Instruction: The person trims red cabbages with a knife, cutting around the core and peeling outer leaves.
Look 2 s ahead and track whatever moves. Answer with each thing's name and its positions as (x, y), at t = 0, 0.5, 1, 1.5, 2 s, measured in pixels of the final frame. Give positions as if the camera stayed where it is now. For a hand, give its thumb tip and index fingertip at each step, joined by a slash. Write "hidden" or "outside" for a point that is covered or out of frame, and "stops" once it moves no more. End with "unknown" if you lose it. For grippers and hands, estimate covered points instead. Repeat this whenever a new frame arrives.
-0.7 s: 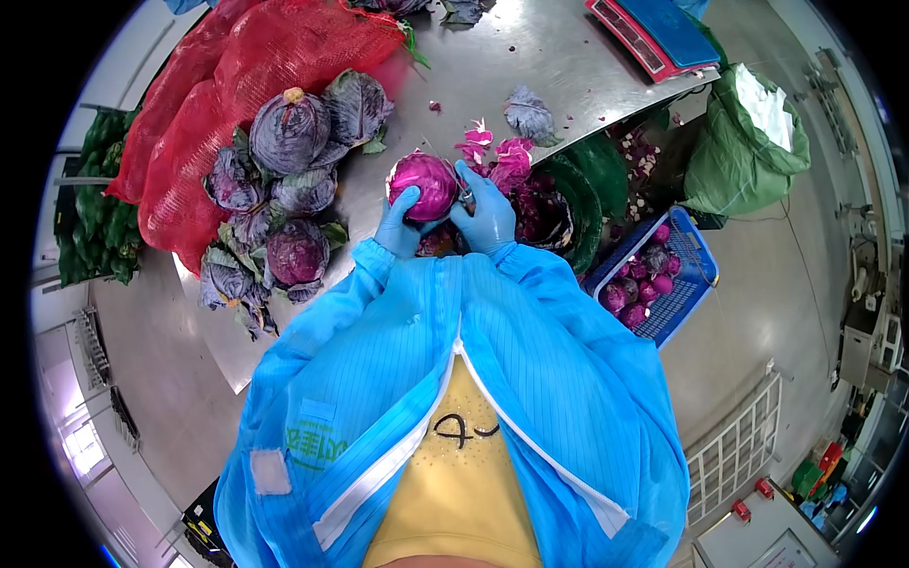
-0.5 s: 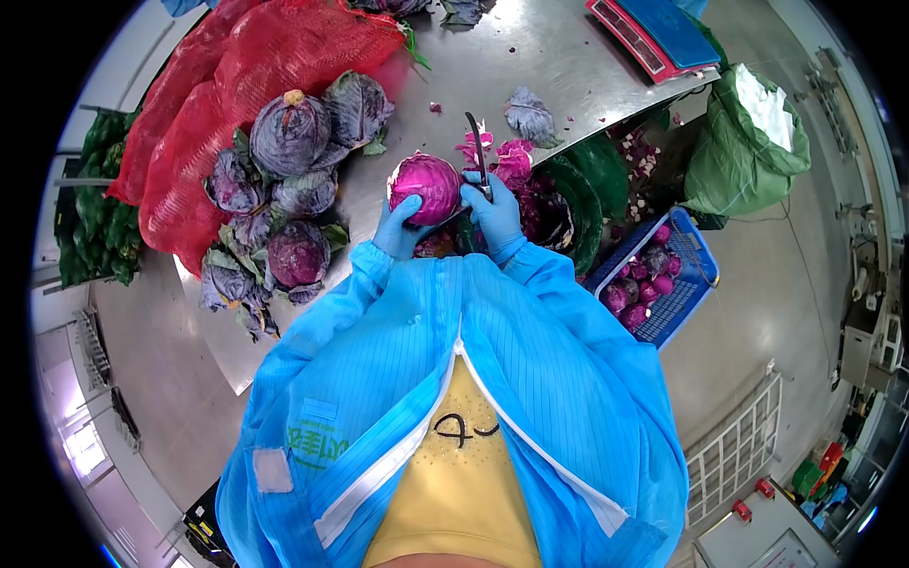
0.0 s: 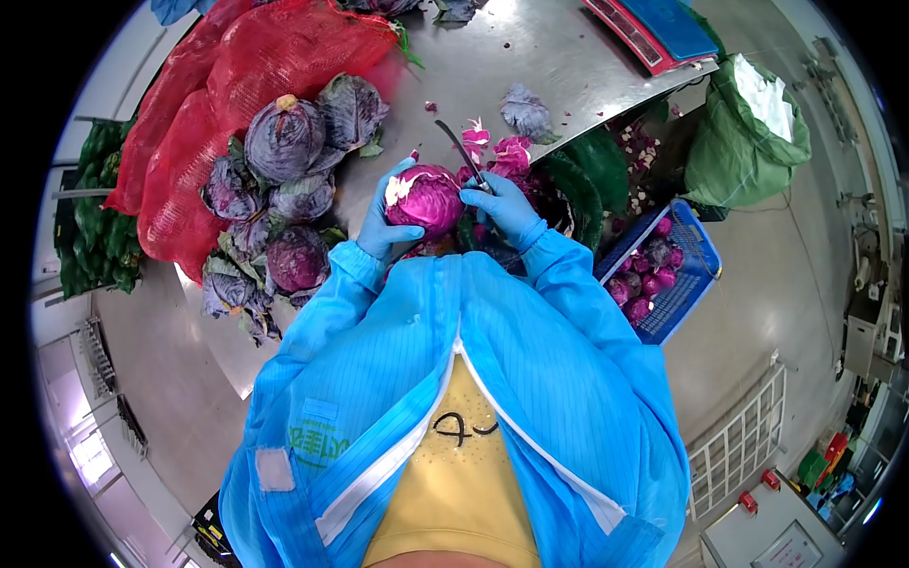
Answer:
peeled bright purple cabbage: (423, 200) (408, 200) (398, 213) (402, 201) (407, 226)
trimming knife: (463, 155) (491, 131) (503, 122) (441, 166) (473, 137)
loose magenta cabbage leaves: (510, 156) (480, 181) (479, 176) (507, 151) (507, 151)
left hand: (423, 233)/(412, 164) (363, 191)/(417, 187) (371, 190)/(427, 193) (382, 184)/(437, 187) (375, 197)/(433, 200)
right hand: (463, 190)/(465, 194) (492, 160)/(505, 142) (489, 158)/(496, 154) (432, 208)/(437, 161) (481, 164)/(492, 159)

